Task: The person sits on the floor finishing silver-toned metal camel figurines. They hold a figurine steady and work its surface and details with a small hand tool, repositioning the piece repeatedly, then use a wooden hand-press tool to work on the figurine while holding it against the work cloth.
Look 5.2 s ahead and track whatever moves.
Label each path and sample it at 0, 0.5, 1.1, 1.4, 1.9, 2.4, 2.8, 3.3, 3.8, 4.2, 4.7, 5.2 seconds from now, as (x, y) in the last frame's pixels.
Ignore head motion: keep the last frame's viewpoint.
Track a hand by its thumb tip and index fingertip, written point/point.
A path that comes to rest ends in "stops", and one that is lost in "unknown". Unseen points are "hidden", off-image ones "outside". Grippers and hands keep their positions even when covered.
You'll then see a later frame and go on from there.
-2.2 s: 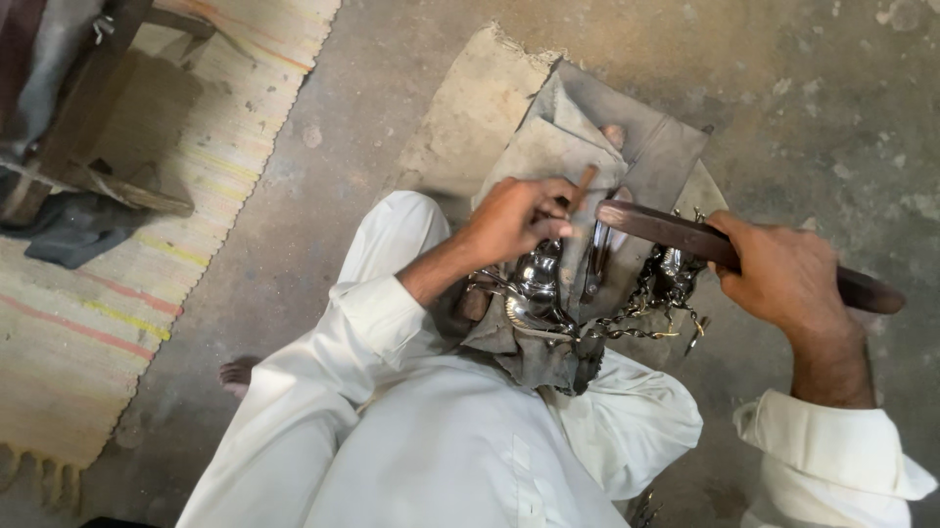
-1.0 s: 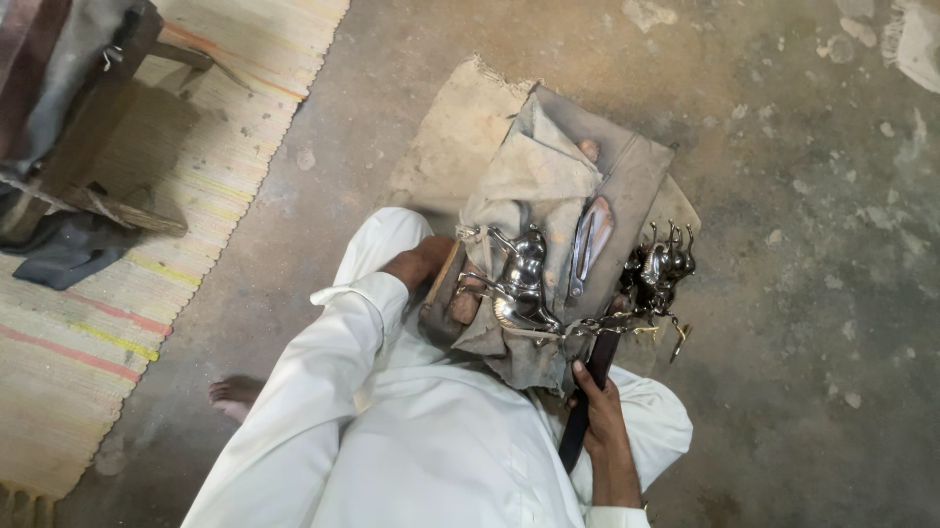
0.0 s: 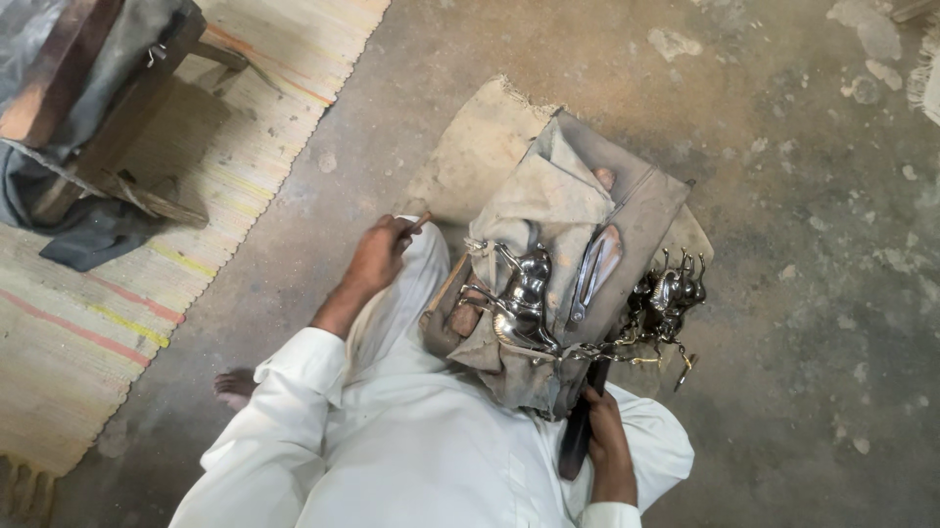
dark wooden mallet stick: (582, 418) (571, 423) (593, 406) (688, 384) (670, 264) (693, 267) (708, 285) (682, 278) (701, 258) (712, 261) (724, 278) (731, 308)
small copper-brown chisel: (413, 227) (399, 195) (484, 224) (532, 241) (529, 246) (574, 259) (578, 264) (532, 250) (544, 262) (560, 259) (575, 265) (586, 281)
left hand: (411, 239)/(419, 228) (416, 223)/(409, 197) (495, 264)/(495, 237) (541, 271)/(532, 248) (541, 273)/(525, 252) (561, 282)/(566, 260) (561, 286)/(567, 265) (542, 279)/(528, 258) (549, 286)/(536, 263) (558, 284)/(555, 260) (562, 292)/(569, 265) (563, 304)/(579, 277)
right hand: (580, 377)/(570, 378) (566, 379)/(557, 365) (596, 369)/(587, 360) (681, 378)/(671, 357) (650, 284)/(678, 256) (687, 296)/(693, 252) (695, 300)/(718, 268) (673, 300)/(680, 260) (690, 281)/(680, 238) (699, 283)/(710, 249) (695, 315)/(713, 291) (689, 329)/(716, 308)

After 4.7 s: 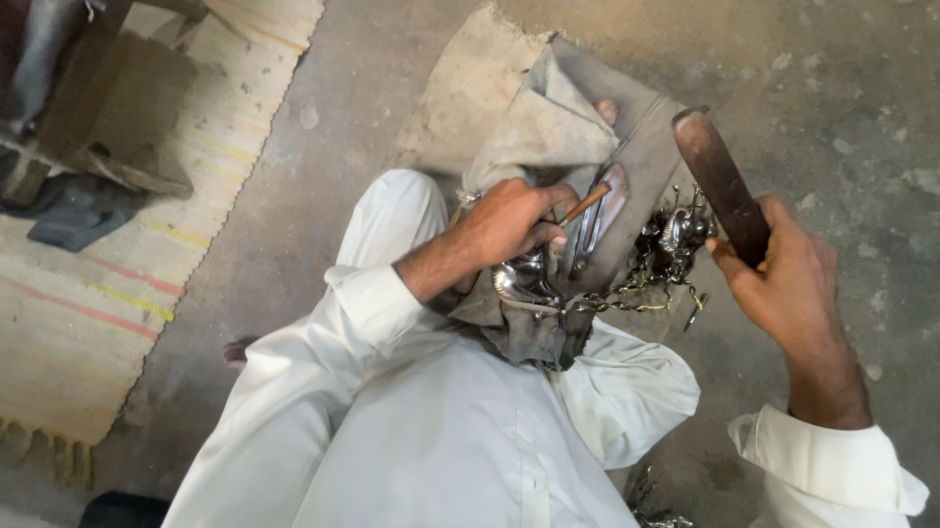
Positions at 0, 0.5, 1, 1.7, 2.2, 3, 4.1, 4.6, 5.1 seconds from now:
dark wooden mallet stick: (739, 213) (746, 244) (685, 298) (675, 317) (687, 303) (688, 277) (698, 189) (671, 179) (685, 179)
small copper-brown chisel: (577, 210) (590, 226) (591, 237) (597, 262) (592, 233) (592, 226) (554, 210) (533, 215) (517, 209)
left hand: (564, 240)/(571, 210) (566, 252)/(582, 222) (564, 260)/(584, 236) (564, 272)/(583, 253) (566, 257)/(589, 232) (564, 250)/(589, 221) (551, 234)/(545, 209) (543, 237)/(523, 219) (537, 234)/(515, 217)
right hand: (707, 255)/(727, 227) (700, 269)/(729, 245) (672, 304)/(697, 293) (662, 327)/(691, 314) (655, 321)/(671, 299) (678, 297)/(705, 280) (695, 224)/(700, 176) (669, 213)/(667, 156) (687, 198)/(690, 156)

